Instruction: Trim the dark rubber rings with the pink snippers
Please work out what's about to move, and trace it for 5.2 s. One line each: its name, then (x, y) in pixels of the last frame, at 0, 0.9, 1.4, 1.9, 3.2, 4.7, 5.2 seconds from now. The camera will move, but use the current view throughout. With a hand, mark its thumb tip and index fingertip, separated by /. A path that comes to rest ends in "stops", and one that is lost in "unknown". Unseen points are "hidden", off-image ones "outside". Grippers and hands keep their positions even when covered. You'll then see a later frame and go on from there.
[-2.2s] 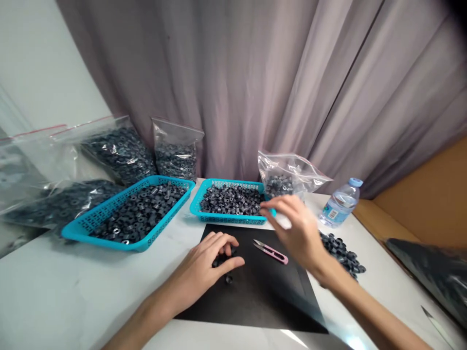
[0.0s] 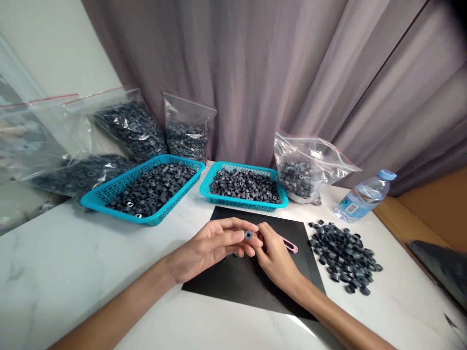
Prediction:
dark rubber ring: (248, 235) (245, 226) (247, 230) (247, 227) (251, 223) hidden hidden
left hand: (244, 235)/(257, 231) (241, 226)/(249, 227) (243, 233)/(253, 224) (245, 231)/(255, 220) (239, 228)/(243, 223) (243, 229)/(245, 229) (247, 237)/(251, 234)
right hand: (256, 236)/(256, 245) (252, 237)/(251, 243) (246, 242)/(246, 240) (244, 243)/(247, 244) (260, 229)/(257, 231) (249, 249)/(242, 244) (261, 237)/(255, 236)

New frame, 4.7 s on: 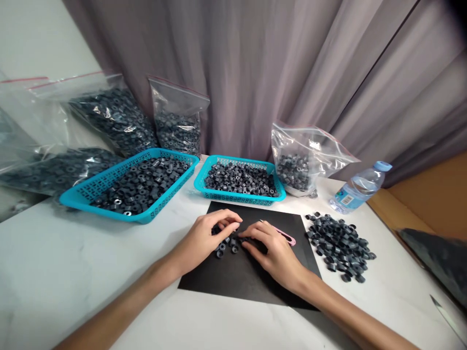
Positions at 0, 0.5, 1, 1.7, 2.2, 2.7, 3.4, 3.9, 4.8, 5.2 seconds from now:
dark rubber ring: hidden (242, 230) (246, 234) (246, 223) (247, 226) (249, 231) (247, 230) (253, 230) stops
left hand: (240, 224)/(242, 224) (245, 232)/(248, 229) (248, 241)/(251, 233) (248, 227)/(251, 218) (250, 222)/(255, 227) (249, 224)/(255, 233) (244, 224)/(247, 231) (248, 227)/(254, 223) (249, 220)/(250, 225) (250, 226)/(249, 226)
right hand: (246, 244)/(239, 240) (259, 232)/(253, 231) (258, 232)/(252, 230) (268, 233)/(262, 228) (268, 238)/(261, 226) (264, 244)/(261, 230) (266, 242)/(263, 232) (267, 240)/(262, 232) (268, 236)/(265, 228) (269, 236)/(263, 229)

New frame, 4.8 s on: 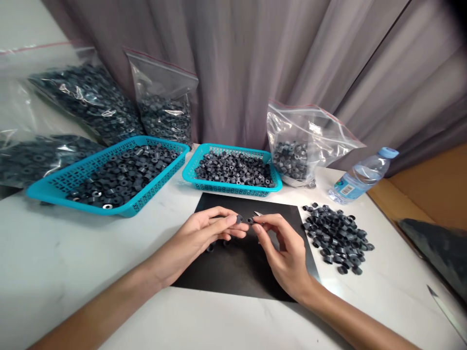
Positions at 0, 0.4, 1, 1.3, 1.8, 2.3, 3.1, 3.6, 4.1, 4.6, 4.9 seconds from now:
dark rubber ring: (239, 219) (240, 222) (242, 225) (242, 226) (243, 225) (241, 221) (241, 224) (240, 223) (239, 222) (238, 229) (238, 231)
dark rubber ring: hidden hidden hidden hidden hidden hidden (249, 228) (250, 224) (237, 234) (245, 226) (242, 225)
left hand: (237, 214)/(240, 219) (239, 220)/(238, 220) (242, 227)/(241, 222) (244, 229)/(241, 222) (240, 224)/(240, 221) (238, 218)/(245, 218) (243, 228)/(246, 220) (239, 219)/(241, 218) (236, 217)/(244, 221) (236, 221)/(240, 221) (238, 224)/(244, 222)
right hand: (259, 230)/(255, 223) (260, 230)/(253, 224) (255, 233)/(247, 227) (254, 234)/(247, 229) (257, 231)/(254, 223) (254, 231)/(249, 219) (251, 232)/(249, 228) (256, 228)/(257, 231) (248, 241)/(239, 231) (250, 234)/(247, 224) (248, 232)/(245, 226)

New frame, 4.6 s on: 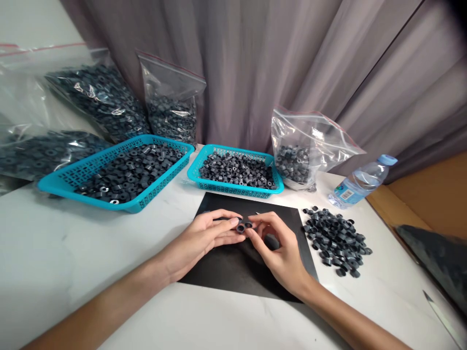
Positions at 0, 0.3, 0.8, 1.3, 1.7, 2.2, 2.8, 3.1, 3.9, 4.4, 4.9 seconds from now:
dark rubber ring: (241, 227) (241, 229) (235, 227) (231, 225) (218, 238) (222, 244) (220, 241) (219, 239) hidden hidden hidden
dark rubber ring: (247, 225) (244, 224) (242, 221) (238, 221) (241, 224) (229, 238) (228, 237) (227, 235) hidden hidden hidden
dark rubber ring: hidden hidden hidden hidden (250, 218) (244, 232) (242, 230) (234, 234) (234, 241) (269, 187) (311, 123)
left hand: (239, 219)/(243, 219) (241, 222)/(247, 221) (237, 217)/(244, 218) (237, 215)/(241, 219) (237, 218)/(245, 222) (238, 217)/(249, 227) (239, 221)/(248, 230) (235, 216)/(249, 226) (238, 216)/(259, 221) (229, 207)/(251, 217) (232, 226)/(239, 223)
right hand: (252, 232)/(250, 222) (250, 231)/(247, 224) (254, 232)/(249, 224) (246, 233)/(244, 231) (254, 228)/(250, 215) (247, 237)/(243, 229) (246, 237)/(240, 226) (255, 228)/(247, 223) (241, 247)/(233, 233) (245, 249)/(230, 242) (315, 128)/(309, 128)

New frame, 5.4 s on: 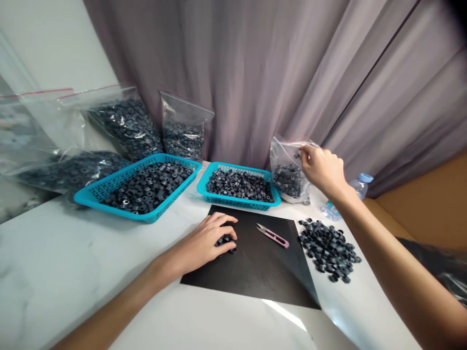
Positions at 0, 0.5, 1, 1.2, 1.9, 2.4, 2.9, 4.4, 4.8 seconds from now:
left hand: (237, 244)/(237, 246) (240, 232)/(241, 234) (247, 236)/(245, 228) (248, 235)/(247, 230) (249, 228)/(249, 229) (250, 231)/(247, 228) (249, 228)/(253, 224) (240, 246)/(242, 243) (250, 237)/(253, 231)
right hand: (304, 154)/(301, 154) (245, 234)/(247, 218) (249, 243)/(248, 231) (252, 243)/(249, 236) (265, 239)/(265, 237) (259, 241)/(260, 236) (257, 243)/(258, 235) (261, 232)/(259, 232) (261, 232)/(259, 232)

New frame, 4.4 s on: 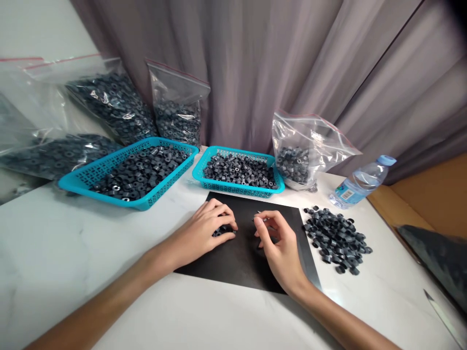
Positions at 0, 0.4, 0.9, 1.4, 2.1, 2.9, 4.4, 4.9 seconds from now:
left hand: (236, 235)/(238, 232) (245, 227)/(249, 220) (248, 227)/(253, 220) (245, 224)/(249, 217) (246, 228)/(246, 223) (249, 226)/(252, 218) (246, 220)/(248, 219) (246, 223)/(247, 217)
right hand: (259, 222)/(257, 221) (258, 222)/(256, 221) (259, 222)/(256, 221) (260, 222)/(256, 222) (258, 224)/(255, 223) (258, 225)/(255, 224) (253, 236)/(251, 228) (254, 232)/(250, 231)

